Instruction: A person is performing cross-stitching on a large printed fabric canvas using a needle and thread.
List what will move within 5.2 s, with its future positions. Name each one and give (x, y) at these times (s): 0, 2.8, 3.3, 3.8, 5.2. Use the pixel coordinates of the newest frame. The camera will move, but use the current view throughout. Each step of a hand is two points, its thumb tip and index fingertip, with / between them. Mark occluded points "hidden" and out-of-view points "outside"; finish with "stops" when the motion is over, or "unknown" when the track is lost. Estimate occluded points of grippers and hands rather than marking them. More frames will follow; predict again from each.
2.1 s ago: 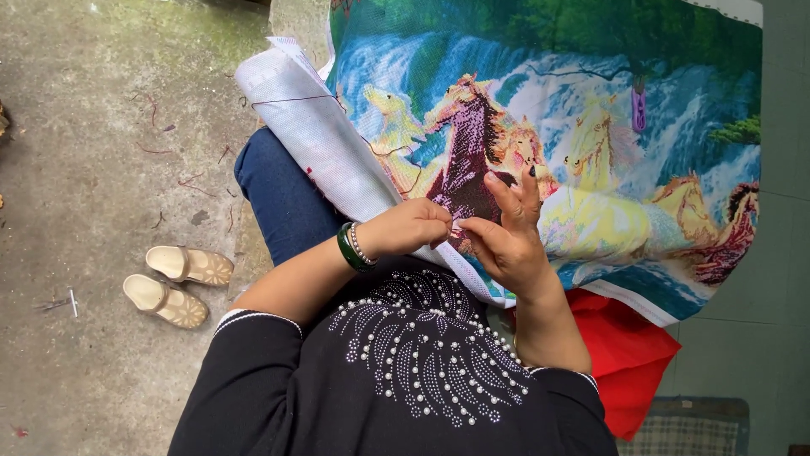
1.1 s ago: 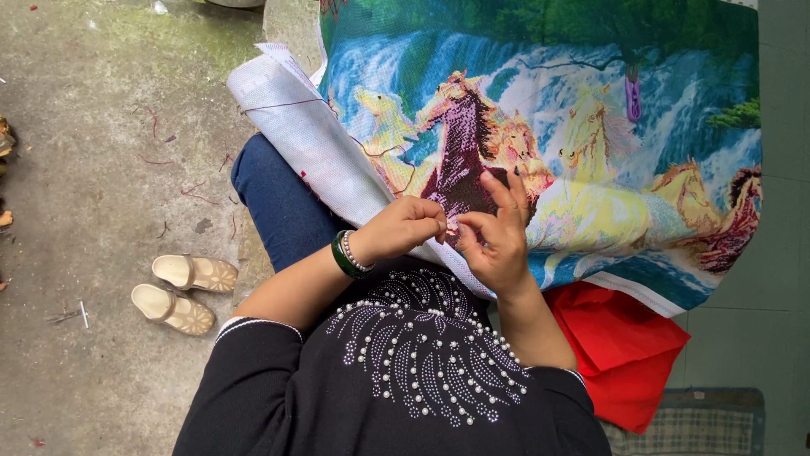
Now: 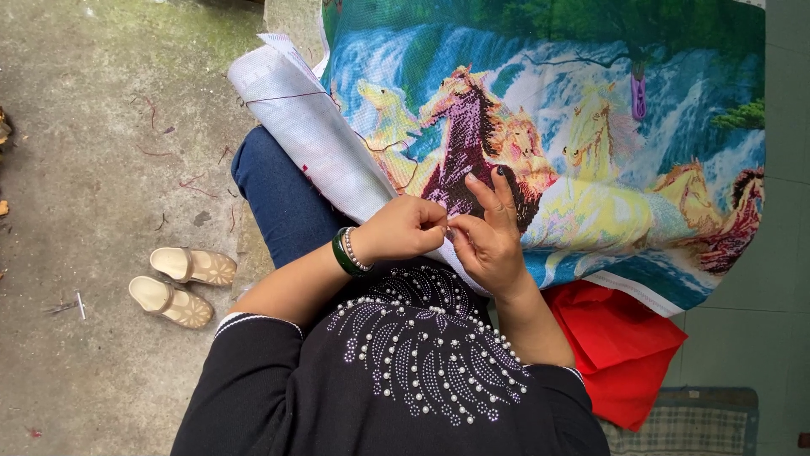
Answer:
dark red embroidery thread: (364, 143) (346, 210) (365, 211) (391, 213) (357, 183)
right hand: (452, 224)/(448, 223) (659, 189)/(657, 188) (694, 198)/(690, 195) (725, 212)/(750, 223) (482, 197)/(480, 204)

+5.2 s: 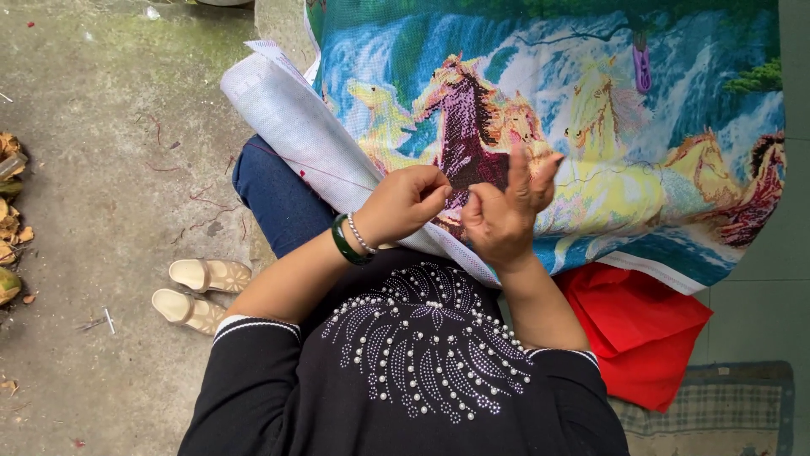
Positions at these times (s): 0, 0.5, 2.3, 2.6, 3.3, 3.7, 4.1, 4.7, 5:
dark red embroidery thread: (348, 181) hidden hidden hidden (351, 163) stops
thin dark thread strand: hidden (611, 160) (616, 175) stops
left hand: (447, 189)/(448, 195) (157, 143)/(179, 126) unknown
right hand: (476, 185)/(475, 192) (685, 163)/(673, 176) (703, 169)/(697, 168) (666, 128)/(673, 116) (462, 181)/(458, 179) (463, 181)/(460, 183) (480, 173)/(476, 175) (457, 186)/(455, 187) (461, 185)/(459, 185)

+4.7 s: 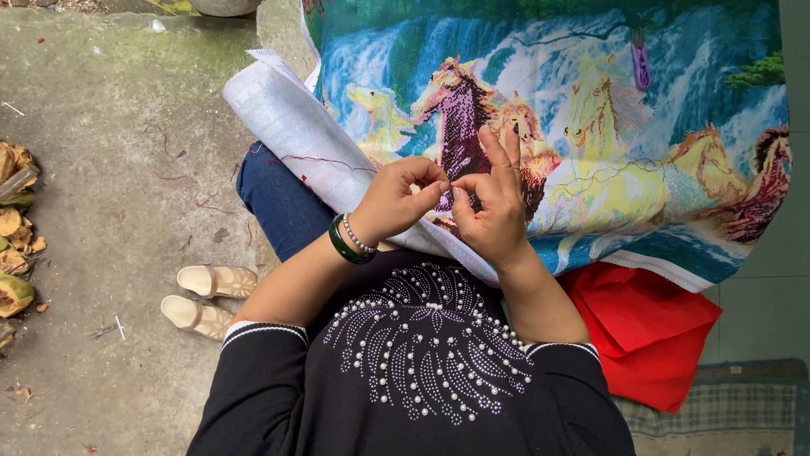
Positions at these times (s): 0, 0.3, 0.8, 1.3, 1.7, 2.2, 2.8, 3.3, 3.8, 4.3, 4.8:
left hand: (442, 184)/(446, 184) (442, 181)/(444, 184) (446, 189)/(443, 194) (449, 196)/(446, 198) (444, 199)/(442, 202) (446, 207)/(444, 207) (445, 204)/(446, 206) (443, 208)/(443, 212) (443, 211)/(444, 218) (436, 210)/(438, 220) (435, 209)/(434, 221)
right hand: (457, 187)/(455, 188) (461, 186)/(459, 186) (457, 190)/(449, 192) (457, 189)/(453, 192) (478, 183)/(468, 176) (457, 197)/(456, 197) (475, 189)/(471, 192) (456, 199)/(453, 197) (461, 190)/(459, 195) (449, 200)/(446, 200) (448, 199)/(444, 199)

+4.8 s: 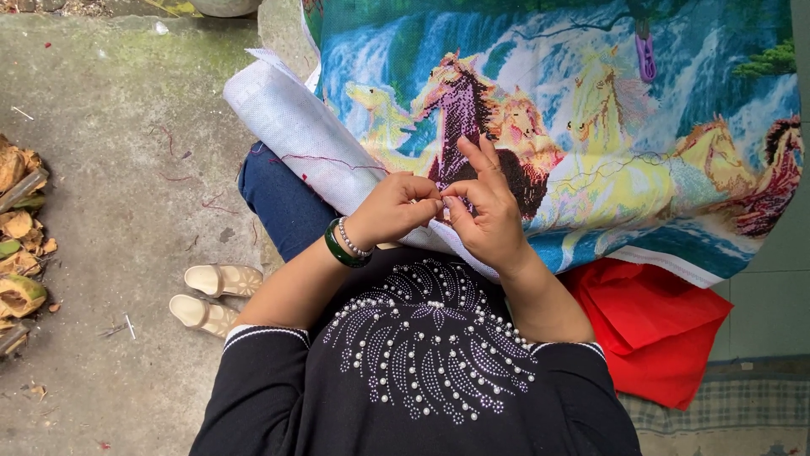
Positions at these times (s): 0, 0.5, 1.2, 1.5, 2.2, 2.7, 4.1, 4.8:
dark red embroidery thread: (353, 167) (353, 166) (354, 166) (353, 166) (355, 167) (355, 166) (327, 176) (317, 149)
left hand: (436, 205)/(435, 218) (436, 190)/(444, 196) (437, 200)/(442, 209) (436, 196)/(441, 207) (432, 209)/(430, 222) (435, 207)/(436, 218) (275, 196)/(272, 170) (244, 149)/(241, 151)
right hand: (449, 196)/(444, 195) (461, 196)/(457, 195) (449, 192)/(447, 192) (450, 199)/(447, 200) (440, 201)/(431, 198) (444, 197)/(436, 197) (659, 153)/(669, 146) (773, 164)/(767, 165)

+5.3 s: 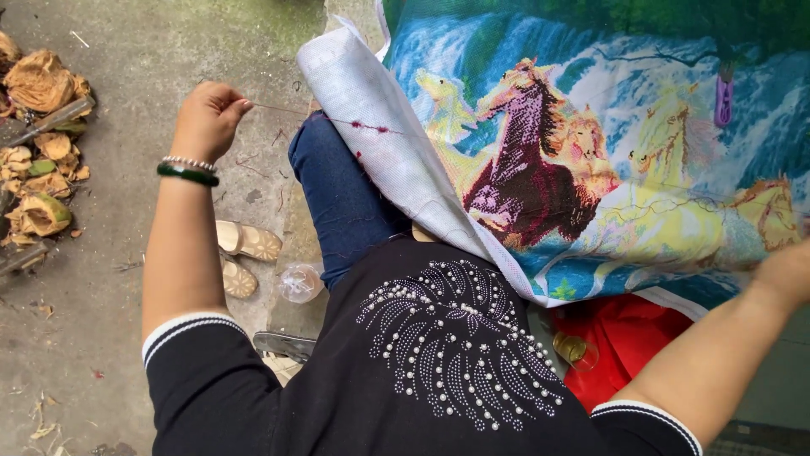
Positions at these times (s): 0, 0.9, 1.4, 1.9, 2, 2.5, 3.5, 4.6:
dark red embroidery thread: (380, 129) (395, 160) (351, 181) (365, 177) (392, 161) (422, 192) (426, 123) (411, 124)
left hand: (252, 106)/(245, 114) (359, 158)/(365, 158) (286, 182)/(293, 182) (310, 152)/(327, 142) (346, 165)/(366, 149) (412, 205)/(410, 183) (318, 95)/(332, 99) (381, 104)/(398, 99)

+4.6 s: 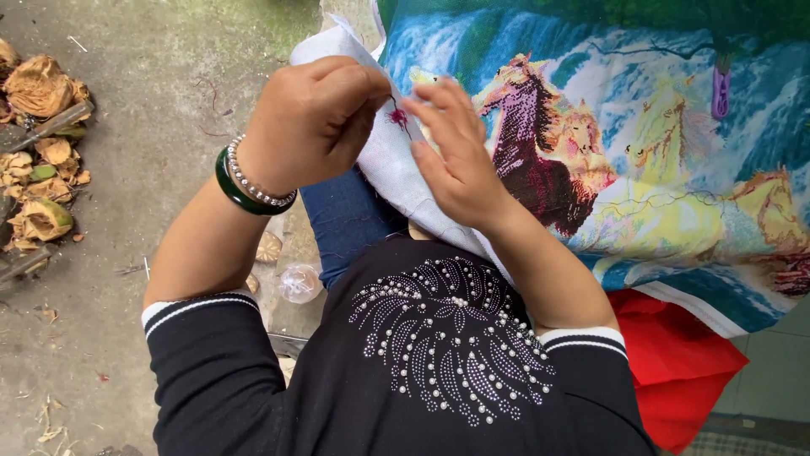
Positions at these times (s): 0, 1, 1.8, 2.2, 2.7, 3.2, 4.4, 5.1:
dark red embroidery thread: (399, 118) (314, 97) (371, 94) (370, 97) (370, 97) (372, 108) stops
left hand: (367, 98)/(385, 93) outside/(222, 12) outside/(266, 21) (367, 149)/(367, 140) (452, 178)/(457, 180) (451, 194)/(459, 188) (448, 213)/(452, 211) (447, 213)/(452, 212)
right hand: (419, 144)/(406, 111) (488, 65)/(486, 34) (425, 146)/(419, 152) (464, 146)/(458, 154) (447, 163)/(444, 161) (479, 190)/(474, 182) (459, 202)/(458, 200) (458, 207)/(456, 203)

